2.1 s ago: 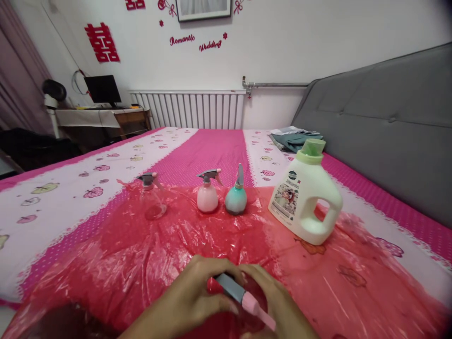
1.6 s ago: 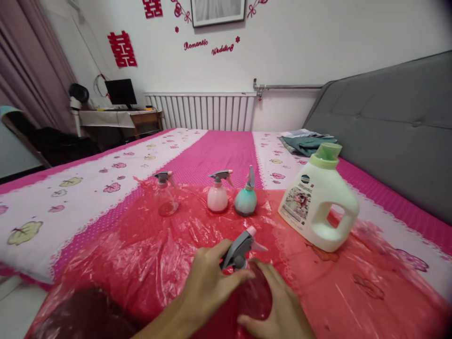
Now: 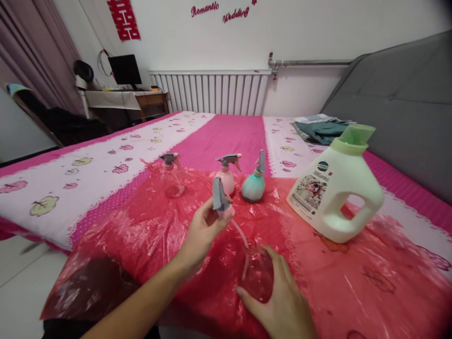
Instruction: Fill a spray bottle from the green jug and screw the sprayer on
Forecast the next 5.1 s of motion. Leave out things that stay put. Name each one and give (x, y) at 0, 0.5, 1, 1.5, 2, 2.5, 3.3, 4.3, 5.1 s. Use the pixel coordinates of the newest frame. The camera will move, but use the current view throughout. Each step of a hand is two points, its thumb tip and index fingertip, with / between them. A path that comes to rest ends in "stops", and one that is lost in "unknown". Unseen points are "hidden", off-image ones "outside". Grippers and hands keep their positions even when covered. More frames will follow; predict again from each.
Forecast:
clear pink spray bottle body: (256, 274) (257, 273) (261, 275) (274, 265) (268, 274) (266, 279) (269, 274) (266, 265) (223, 221)
gray and pink sprayer head with tube: (222, 202) (166, 171) (176, 204) stops
left hand: (236, 209)/(231, 202) (181, 177)/(181, 171) (173, 209)/(173, 211) (240, 241)/(244, 229) (251, 248)/(254, 252) (250, 242)/(252, 251) (251, 244)/(259, 243) (241, 237)/(256, 240) (229, 226)/(226, 200)
right hand: (246, 279)/(261, 247) (249, 279)/(262, 248) (249, 280)/(264, 249) (254, 276)/(276, 240) (249, 278)/(275, 245) (251, 285)/(268, 250) (250, 275)/(277, 240) (247, 266)/(274, 237) (356, 192)/(379, 187)

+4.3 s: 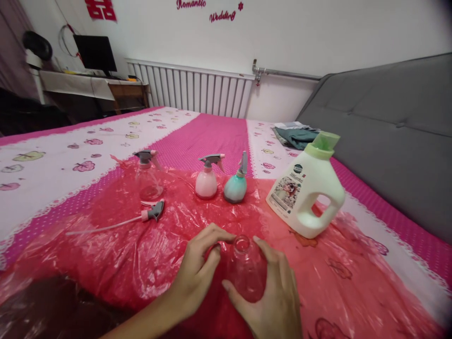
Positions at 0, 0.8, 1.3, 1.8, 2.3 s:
clear pink spray bottle body: (246, 268) (204, 225) stops
pale green detergent jug: (307, 192) (307, 192) (306, 191) (371, 232) outside
translucent green jug cap: (323, 145) (323, 145) (330, 143) (428, 138) outside
left hand: (221, 242)/(237, 244) (210, 230)/(208, 203) (203, 229)/(195, 189) (193, 178)/(197, 178) (384, 196)/(361, 184)
right hand: (227, 272)/(254, 239) (324, 194)/(341, 189) (325, 193)/(330, 194) (378, 235)/(400, 227) (362, 254)/(358, 234)

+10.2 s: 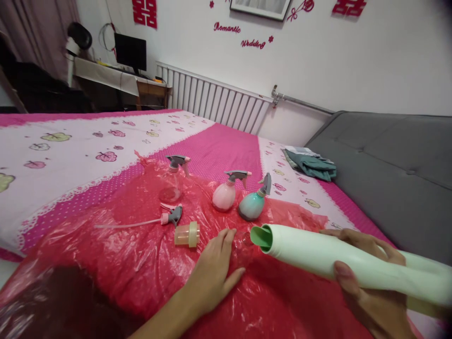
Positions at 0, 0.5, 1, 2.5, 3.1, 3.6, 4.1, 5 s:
pale green detergent jug: (343, 261) (343, 261) (345, 262) (352, 262) stops
right hand: (330, 259)/(330, 238) (329, 257)/(330, 235) (332, 258)/(331, 237) (332, 255)/(331, 236) (332, 255)/(330, 235) (332, 252)/(331, 234) (330, 252)/(331, 233) (333, 250)/(332, 233)

